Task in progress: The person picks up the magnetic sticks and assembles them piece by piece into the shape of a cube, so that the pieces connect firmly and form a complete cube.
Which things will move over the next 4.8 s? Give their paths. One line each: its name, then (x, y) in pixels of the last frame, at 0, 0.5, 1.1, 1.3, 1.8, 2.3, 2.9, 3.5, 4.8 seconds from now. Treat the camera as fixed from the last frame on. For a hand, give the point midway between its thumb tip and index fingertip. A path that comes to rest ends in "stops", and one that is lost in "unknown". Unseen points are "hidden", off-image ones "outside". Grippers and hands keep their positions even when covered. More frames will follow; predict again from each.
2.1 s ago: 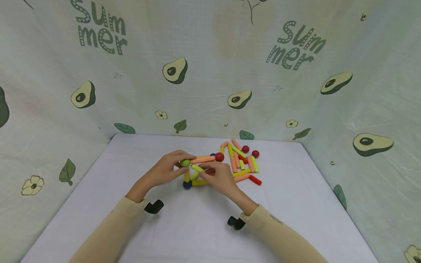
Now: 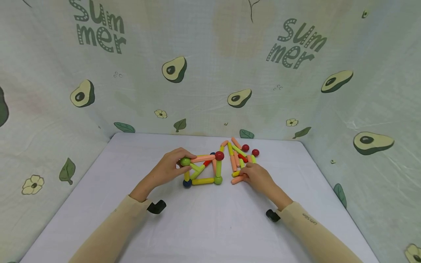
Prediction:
long peach magnetic stick: (239, 179) (238, 175) (211, 175) (210, 175) (217, 173) (221, 175) (220, 176) (218, 173) (209, 175)
right hand: (242, 180) (242, 179) (215, 180) (214, 179) (217, 179) (218, 181) (220, 180) (216, 176) (209, 178)

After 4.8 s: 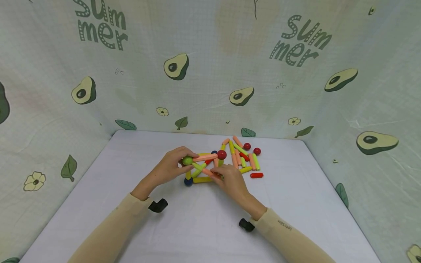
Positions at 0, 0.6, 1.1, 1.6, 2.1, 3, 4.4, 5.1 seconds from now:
long peach magnetic stick: (210, 173) (210, 172) (211, 172) (206, 173) (199, 174) (198, 175) hidden hidden
right hand: (210, 177) (210, 174) (223, 172) (215, 178) (207, 179) (211, 165) (221, 179) (241, 172)

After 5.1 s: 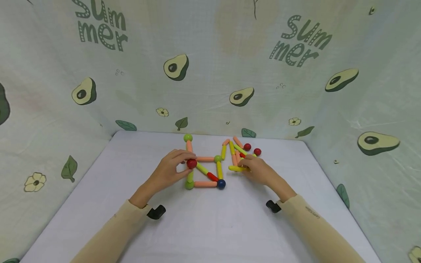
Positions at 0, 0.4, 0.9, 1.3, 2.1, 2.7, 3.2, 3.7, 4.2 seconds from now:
long yellow magnetic stick: (238, 169) (211, 165) (205, 163) (207, 163) stops
red magnetic ball: (257, 152) (257, 152) (257, 152) (257, 152) (257, 152) (258, 151) (250, 150) (226, 161) (226, 162)
right hand: (241, 172) (217, 168) (208, 166) (213, 165) (261, 162) (260, 154) (252, 152) (228, 164) (227, 165)

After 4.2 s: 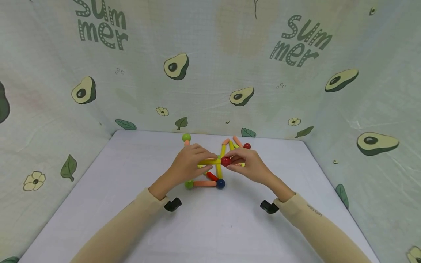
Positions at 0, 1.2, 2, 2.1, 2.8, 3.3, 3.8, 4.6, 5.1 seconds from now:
long peach magnetic stick: hidden (235, 163) (237, 167) (236, 169) (228, 170) (223, 173) (222, 174) (222, 170) (222, 170)
left hand: (215, 164) (220, 163) (220, 163) (219, 163) (220, 162) (219, 164) (213, 164) (195, 166) (196, 166)
right hand: (227, 164) (235, 161) (236, 167) (236, 170) (228, 174) (223, 175) (221, 175) (234, 174) (255, 180)

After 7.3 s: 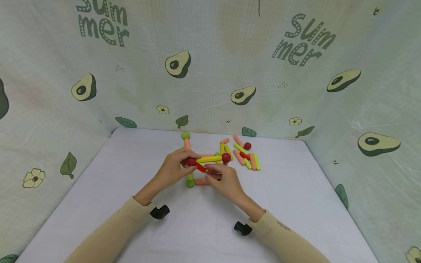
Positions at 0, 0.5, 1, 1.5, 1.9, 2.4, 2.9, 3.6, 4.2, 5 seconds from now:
long lime magnetic stick: (257, 162) (257, 162) (257, 162) (261, 162) (236, 176) (214, 177) (214, 178) (221, 178) (221, 176) (217, 176)
right hand: (206, 174) (249, 164) (260, 159) (263, 163) (237, 178) (212, 180) (211, 180) (219, 180) (220, 179) (217, 180)

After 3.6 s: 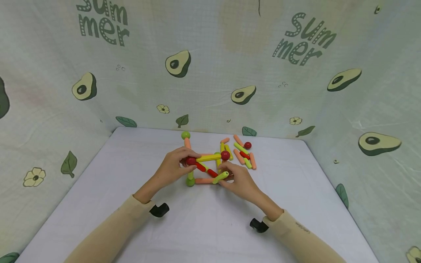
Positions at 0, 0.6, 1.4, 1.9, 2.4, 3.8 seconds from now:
red magnetic ball: (225, 156) (225, 156) (225, 156) (225, 156) (225, 156) (215, 160)
long peach magnetic stick: (224, 165) (224, 165) (224, 165) (224, 165) (224, 165) (213, 173)
short red magnetic stick: (201, 167) (201, 167) (201, 167) (201, 167) (201, 167) (191, 161)
long lime magnetic stick: (220, 177) (220, 176) (216, 175) (212, 175) (210, 173) (202, 173)

